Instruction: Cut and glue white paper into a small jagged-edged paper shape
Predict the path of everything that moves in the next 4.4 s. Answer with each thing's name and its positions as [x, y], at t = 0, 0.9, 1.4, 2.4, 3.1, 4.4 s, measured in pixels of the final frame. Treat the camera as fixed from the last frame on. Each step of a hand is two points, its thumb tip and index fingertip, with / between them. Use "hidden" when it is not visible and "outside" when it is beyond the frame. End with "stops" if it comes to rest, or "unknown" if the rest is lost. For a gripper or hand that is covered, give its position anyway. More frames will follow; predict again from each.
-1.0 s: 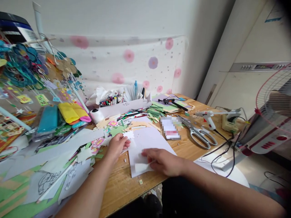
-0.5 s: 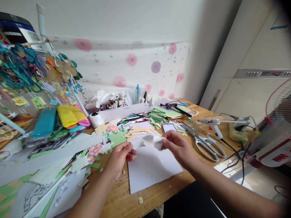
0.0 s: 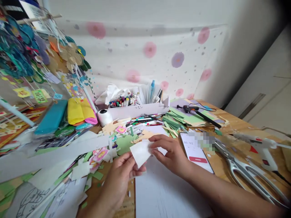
white tissue paper piece: [141, 152] [151, 153] [148, 159] [150, 164] [150, 167] [152, 168]
left hand: [137, 153]/[141, 153] [144, 157]/[148, 156] [140, 155]/[145, 157] [146, 163]/[142, 151] [145, 171]/[146, 160] [151, 185]/[148, 155]
right hand: [154, 151]/[150, 150] [158, 148]/[158, 143] [153, 155]/[152, 143] [153, 172]/[150, 157] [153, 180]/[151, 159] [152, 166]/[145, 159]

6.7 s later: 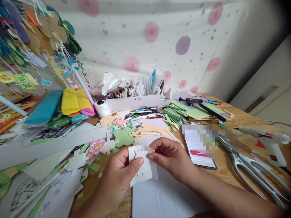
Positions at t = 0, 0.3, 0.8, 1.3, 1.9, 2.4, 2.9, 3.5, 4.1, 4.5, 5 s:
white tissue paper piece: [143, 164] [144, 170] [142, 169] [144, 176] [142, 180] [144, 174] [141, 175] [141, 184] [140, 180] [140, 183] [140, 185]
jagged-edged white paper cutout: [142, 163] [144, 169] [142, 168] [143, 176] [141, 178] [143, 172] [139, 168] [140, 174] [139, 170] [139, 174] [138, 175]
left hand: [144, 156]/[144, 153] [147, 160]/[148, 160] [145, 159]/[145, 159] [148, 166]/[149, 165] [148, 167]/[150, 165] [149, 163]/[150, 161] [149, 163]/[150, 162] [150, 177]/[150, 175] [150, 170]/[149, 170] [149, 175]/[144, 178] [149, 177]/[148, 177]
right hand: [147, 156]/[150, 154] [153, 166]/[154, 160] [157, 168]/[155, 156] [158, 167]/[155, 167] [154, 172]/[155, 171] [157, 166]/[155, 169] [154, 169]/[152, 172] [155, 175]/[153, 183] [160, 171]/[145, 179] [151, 173]/[149, 173] [154, 184]/[147, 186]

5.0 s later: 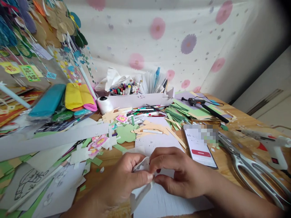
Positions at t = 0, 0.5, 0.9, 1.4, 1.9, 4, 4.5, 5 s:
white tissue paper piece: [143, 180] [143, 181] [144, 186] [146, 189] [142, 171] hidden hidden [147, 165]
jagged-edged white paper cutout: [141, 171] [141, 175] hidden hidden hidden hidden hidden [146, 160]
white hot glue gun with red trigger: [271, 144] [271, 144] [271, 144] [271, 144] [271, 144] [271, 144] [263, 140] outside
left hand: [152, 173]/[150, 173] [152, 171]/[144, 176] [151, 175]/[151, 174] [154, 180]/[153, 171] [142, 167]/[148, 177] unknown
right hand: [158, 179]/[150, 181] [155, 165]/[152, 166] [153, 172]/[149, 180] [153, 169]/[150, 174] [159, 182]/[142, 180] [254, 137]/[247, 139] [269, 155]/[269, 153] [275, 136]/[268, 140]

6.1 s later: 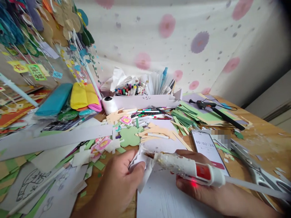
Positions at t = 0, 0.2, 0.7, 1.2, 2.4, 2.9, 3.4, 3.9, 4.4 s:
white hot glue gun with red trigger: [189, 169] [191, 170] [188, 171] [189, 166] [183, 167] [183, 176] [189, 159] [192, 155] [189, 153]
left hand: [145, 163]/[139, 173] [145, 163]/[141, 172] [146, 163]/[144, 173] [145, 161]/[149, 159] [142, 159]/[146, 162] [141, 160]/[143, 169] [144, 156]/[148, 157] [144, 158]/[148, 158] [146, 158]/[152, 153]
right hand: [179, 184]/[186, 191] [177, 182]/[185, 191] [176, 181]/[188, 186] [177, 184]/[180, 185] [177, 178]/[183, 180] [178, 184]/[185, 186] [185, 179]/[184, 180] [200, 176]/[194, 182] [190, 171]/[187, 181]

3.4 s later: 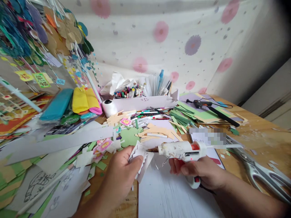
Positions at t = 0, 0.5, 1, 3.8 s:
white tissue paper piece: [142, 160] [143, 162] [143, 161] [185, 208]
jagged-edged white paper cutout: [140, 157] [141, 159] [141, 158] [186, 209]
white hot glue gun with red trigger: [183, 153] [185, 149] [182, 148] outside
right hand: [181, 173]/[180, 174] [194, 169]/[189, 174] [185, 165]/[183, 174] outside

